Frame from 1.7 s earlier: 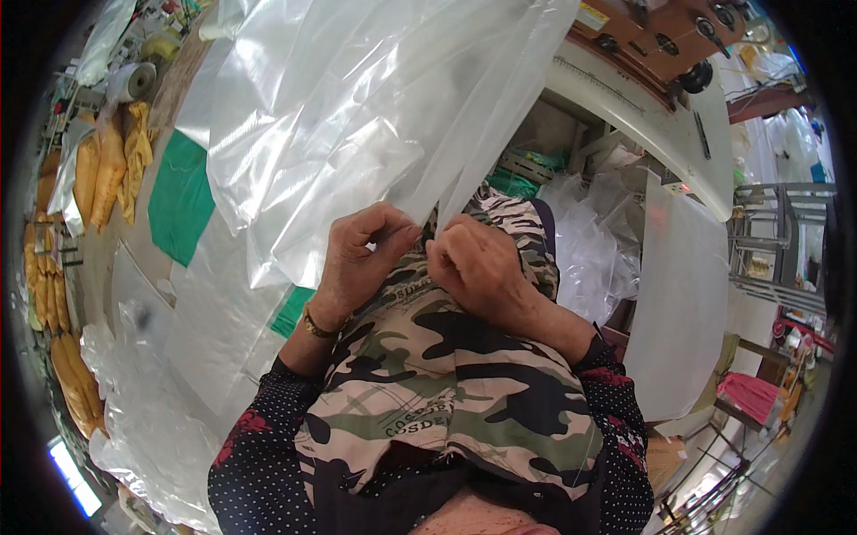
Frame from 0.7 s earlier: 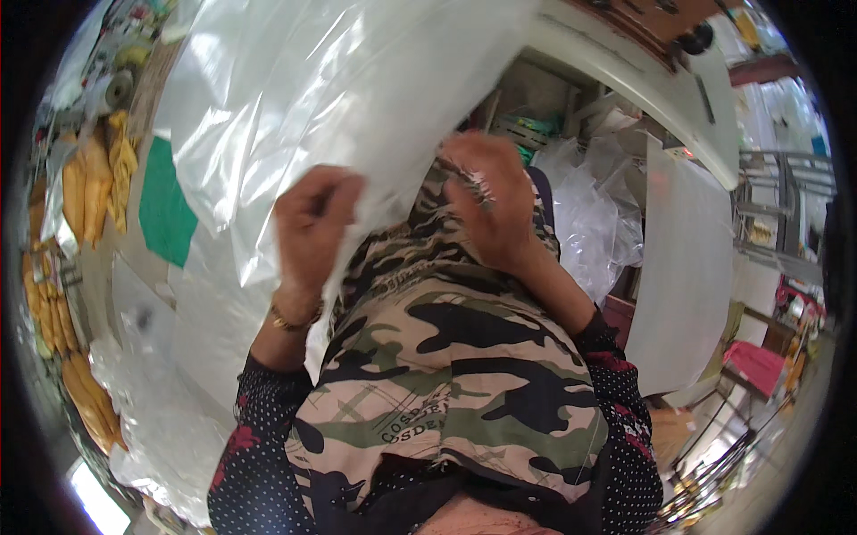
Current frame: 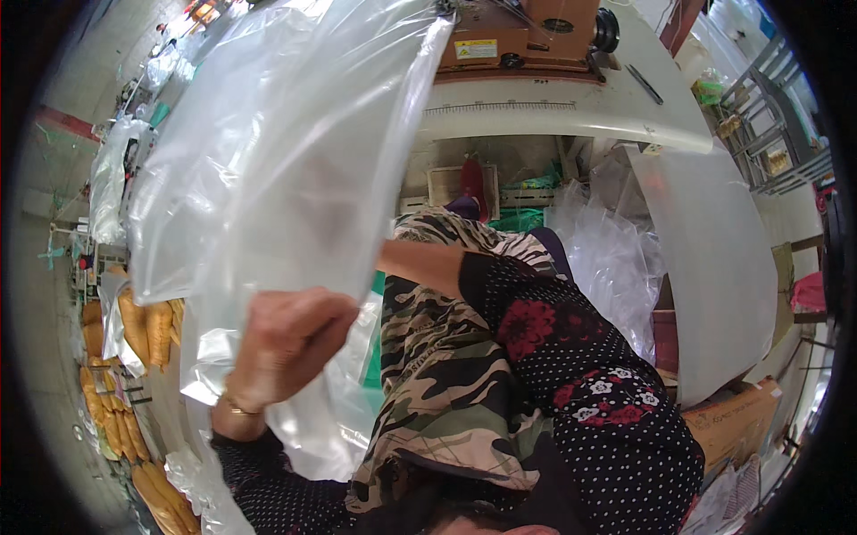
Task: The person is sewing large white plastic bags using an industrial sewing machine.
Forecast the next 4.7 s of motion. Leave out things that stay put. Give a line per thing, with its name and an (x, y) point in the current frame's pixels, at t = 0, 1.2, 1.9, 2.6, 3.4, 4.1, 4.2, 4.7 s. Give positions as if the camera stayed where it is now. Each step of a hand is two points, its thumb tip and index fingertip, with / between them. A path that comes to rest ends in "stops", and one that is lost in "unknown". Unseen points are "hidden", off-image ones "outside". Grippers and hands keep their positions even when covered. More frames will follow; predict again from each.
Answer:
large translucent white plastic bag: (281, 167) (326, 236) (343, 286) (349, 296) (331, 239) (319, 238) stops
left hand: (345, 317)/(348, 313) (449, 315)/(451, 309) (457, 299)/(458, 303) (462, 323)/(452, 317) (433, 309)/(428, 281) (422, 289)/(408, 267) (419, 289)/(409, 265) (411, 288)/(402, 278)
right hand: (312, 213)/(297, 194) (401, 252)/(395, 221) (464, 241)/(451, 237) (471, 277)/(462, 276) (435, 273)/(438, 259) (428, 253)/(433, 213) (428, 240)/(435, 197) (419, 264)/(428, 230)

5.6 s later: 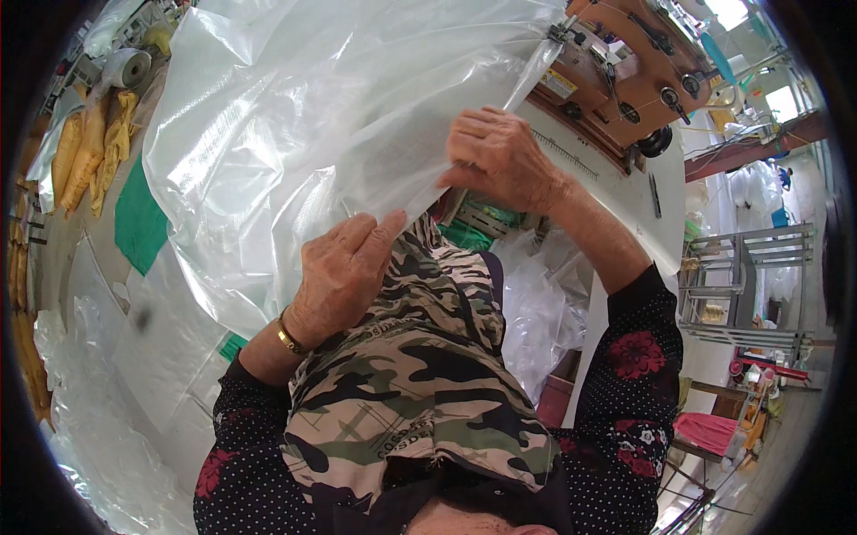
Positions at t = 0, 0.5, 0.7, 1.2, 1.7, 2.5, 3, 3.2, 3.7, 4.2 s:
large translucent white plastic bag: (321, 147) (325, 121) (327, 120) (329, 113) (337, 110) (369, 73) (380, 45) (379, 43) (381, 37) (384, 29)
left hand: (377, 246)/(403, 211) (358, 232)/(380, 197) (353, 227)/(378, 194) (349, 224)/(373, 195) (371, 245)/(398, 224) (404, 262)/(423, 245) (417, 215)/(438, 201) (441, 194)/(462, 178) (460, 147)/(476, 132) (508, 82)/(514, 77)
right hand: (439, 187)/(470, 159) (497, 108)/(515, 97) (509, 91)/(525, 86) (518, 76)/(537, 70) (530, 69)/(545, 65) (520, 70)/(520, 84) (532, 53)/(513, 65) (521, 66)/(505, 79) (506, 75)/(489, 84) (459, 108)/(455, 86)

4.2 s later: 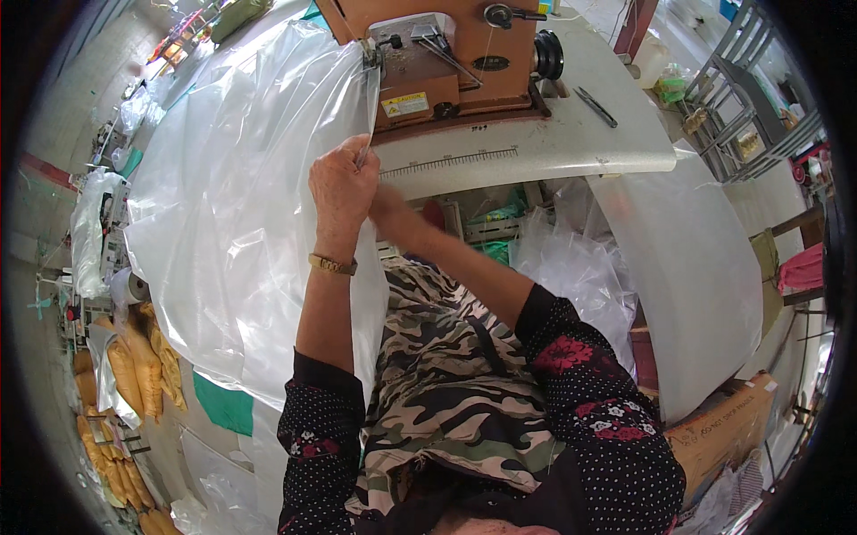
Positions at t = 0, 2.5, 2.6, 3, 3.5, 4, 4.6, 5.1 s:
large translucent white plastic bag: (248, 207) (261, 260) (266, 277) (291, 283) (306, 260) (248, 228) (238, 216) (244, 203)
left hand: (366, 152)/(369, 141) (383, 198)/(378, 195) (383, 248)/(379, 247) (263, 277)/(267, 279) (241, 307)/(232, 274) (371, 180)/(357, 139) (345, 136)/(352, 112) (332, 118)/(338, 98)
right hand: (356, 201)/(340, 186) (382, 103)/(370, 83) (393, 109)/(380, 91) (381, 95)/(370, 75) (364, 94)/(360, 72) (386, 110)/(373, 93) (393, 115)/(377, 94) (581, 107)/(594, 94)

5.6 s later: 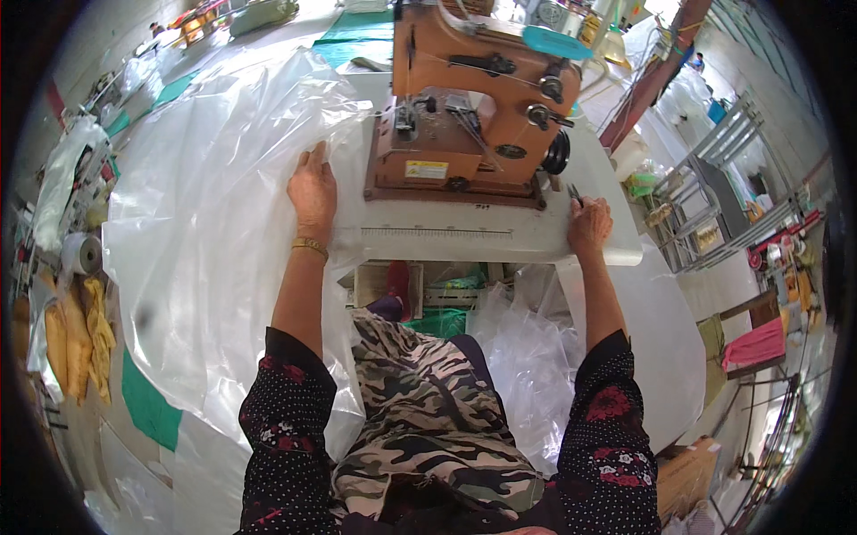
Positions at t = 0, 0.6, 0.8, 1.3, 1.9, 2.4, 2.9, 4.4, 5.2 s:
large translucent white plastic bag: (228, 234) (219, 243) (218, 239) (222, 244) (218, 241) (250, 261) (262, 291) hidden hidden
dark metal thread snips: (577, 198) (415, 201) (384, 123) (436, 184) (563, 199) (578, 222) stops
large translucent woven plastic bag: hidden hidden hidden hidden hidden hidden (134, 365) (134, 365) (177, 316)
left hand: (320, 164)/(319, 142) (300, 171)/(298, 153) (305, 170)/(304, 152) (302, 171)/(301, 154) (300, 172)/(298, 156) (369, 296)/(368, 269) (204, 422)/(189, 415) (196, 498)/(196, 505) (229, 346)/(215, 344)
right hand: (573, 203)/(582, 202) (422, 215)/(428, 180) (388, 137)/(391, 128) (433, 185)/(438, 160) (557, 201)/(570, 187) (380, 233)/(383, 191) (319, 203)/(328, 155) (317, 232)/(310, 212) (322, 257)/(308, 221)

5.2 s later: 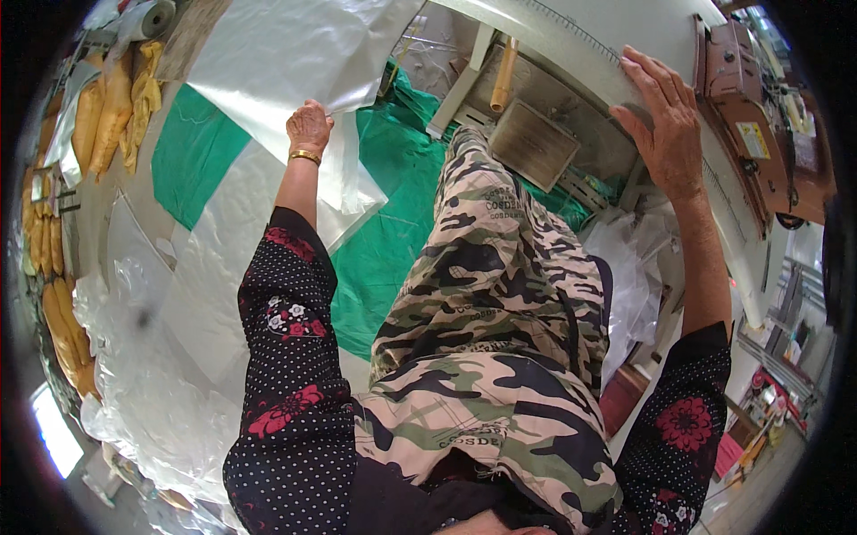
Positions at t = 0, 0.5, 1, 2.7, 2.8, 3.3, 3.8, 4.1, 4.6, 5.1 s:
large translucent woven plastic bag: (295, 60) (307, 59) (300, 62) (290, 64) (320, 60) (345, 135) (569, 369) (481, 242) (636, 317) (628, 335)
left hand: (330, 119)/(312, 112) (320, 114)/(322, 118) (295, 115)/(290, 118) (301, 107)/(290, 115) (328, 117)/(321, 125) (307, 212)/(301, 232) (367, 389)/(361, 388) (344, 379)/(336, 376) (513, 280)/(515, 257) (502, 254)/(498, 250)
right hand: (613, 107)/(625, 60) (620, 104)/(634, 64) (618, 105)/(635, 66) (619, 108)/(632, 72) (630, 112)/(645, 78) (449, 181)/(427, 161) (576, 102)/(526, 81) (526, 133)/(517, 133) (527, 248)/(524, 250) (530, 258)/(529, 239)

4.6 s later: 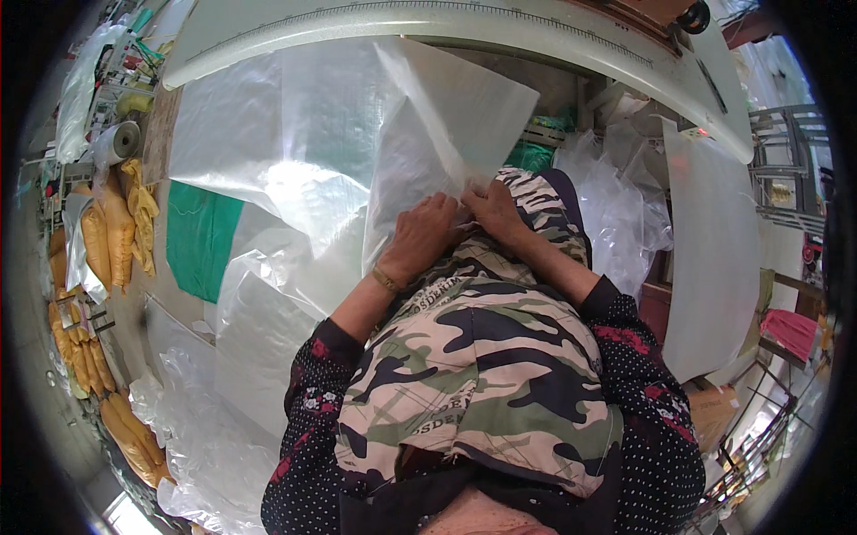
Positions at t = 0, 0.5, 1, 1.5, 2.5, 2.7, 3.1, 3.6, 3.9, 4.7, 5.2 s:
large translucent woven plastic bag: (355, 140) (357, 147) (355, 138) (350, 138) (356, 36) (389, 40) (427, 92) (420, 93) (406, 99) (409, 84) (779, 217)
thin clear plastic liner bag: hidden hidden hidden (669, 236) (669, 236) (669, 236) (669, 236) (669, 236) (605, 243) (721, 275) hidden
left hand: (459, 228)/(451, 206) (444, 210)/(443, 210) (438, 204)/(437, 209) (198, 203)/(206, 190) unknown
right hand: (465, 196)/(469, 200) (460, 199)/(463, 186) (460, 189)/(457, 182) (501, 115)/(486, 127) (715, 179)/(702, 172) (706, 136)/(697, 124) (646, 79)/(647, 70) (576, 157)/(560, 159) (599, 245)/(610, 249) (798, 360)/(802, 339) unknown

